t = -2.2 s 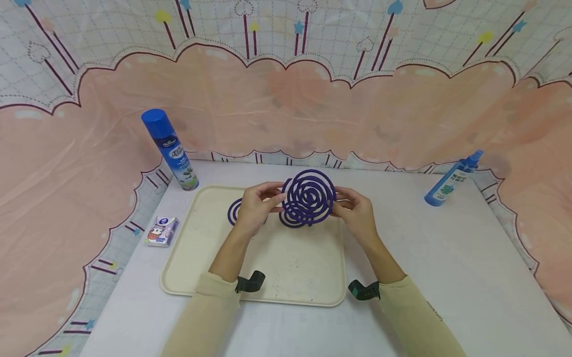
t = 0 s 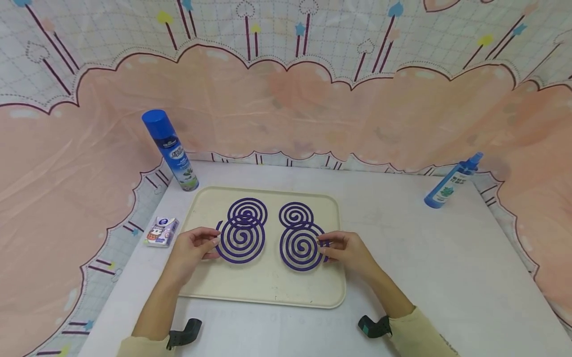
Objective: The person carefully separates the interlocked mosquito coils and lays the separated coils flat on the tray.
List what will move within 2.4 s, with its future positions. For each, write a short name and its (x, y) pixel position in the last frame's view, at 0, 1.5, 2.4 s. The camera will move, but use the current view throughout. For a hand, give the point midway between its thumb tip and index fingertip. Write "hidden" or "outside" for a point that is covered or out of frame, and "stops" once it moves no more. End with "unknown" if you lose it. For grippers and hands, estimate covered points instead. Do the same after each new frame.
purple spiral mosquito coil: (240, 239) (240, 255) (240, 255)
purple spiral mosquito coil: (303, 247) (299, 261) (299, 261)
left hand: (212, 236) (213, 258) (217, 250)

